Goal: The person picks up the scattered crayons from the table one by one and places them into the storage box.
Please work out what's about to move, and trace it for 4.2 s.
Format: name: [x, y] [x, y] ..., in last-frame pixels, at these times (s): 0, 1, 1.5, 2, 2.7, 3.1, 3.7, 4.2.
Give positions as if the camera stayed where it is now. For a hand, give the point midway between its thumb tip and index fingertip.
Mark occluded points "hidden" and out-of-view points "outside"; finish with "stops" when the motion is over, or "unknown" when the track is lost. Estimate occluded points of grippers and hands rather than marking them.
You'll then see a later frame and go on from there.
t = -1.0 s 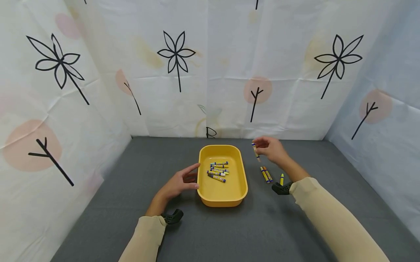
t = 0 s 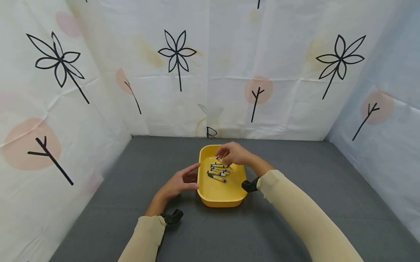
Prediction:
peach crayon with yellow wrapper: [224, 162] [220, 176] stops
green crayon with yellow wrapper: [282, 182] [282, 182] [282, 182] [282, 182] [282, 182] [283, 183] [282, 179] [274, 166]
right hand: [218, 160] [230, 150] [251, 148] [269, 161] [276, 172] [278, 175] [278, 172] [271, 162]

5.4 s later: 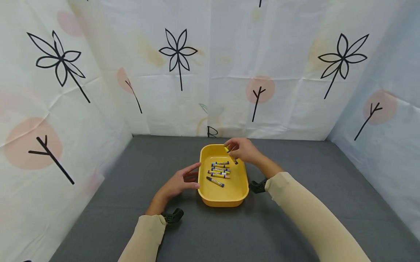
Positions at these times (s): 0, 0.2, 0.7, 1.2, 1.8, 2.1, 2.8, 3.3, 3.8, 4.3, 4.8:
green crayon with yellow wrapper: [232, 156] [228, 163] [220, 178] stops
orange crayon with yellow wrapper: [270, 174] [270, 174] [270, 174] [270, 174] [270, 174] [270, 174] [270, 174] [273, 177] [264, 162] [247, 153] [232, 158]
right hand: [226, 151] [221, 158] [216, 165] [234, 153] [260, 163] [266, 168] [268, 172] [270, 173] [262, 158] [244, 149] [226, 153]

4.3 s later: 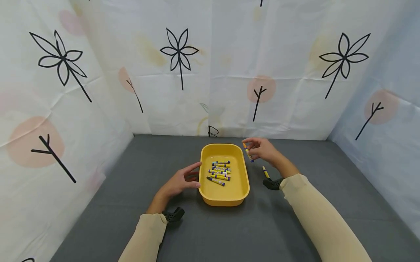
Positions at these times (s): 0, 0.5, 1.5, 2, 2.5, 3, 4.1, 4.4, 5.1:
orange crayon with yellow wrapper: [248, 152] [233, 157] [220, 180] stops
cream crayon with yellow wrapper: [266, 174] [266, 174] [266, 174] [266, 174] [266, 174] [267, 175] [258, 165] [252, 155] [231, 161]
right hand: [244, 148] [227, 152] [224, 155] [242, 151] [259, 161] [262, 168] [256, 161] [250, 151] [225, 158]

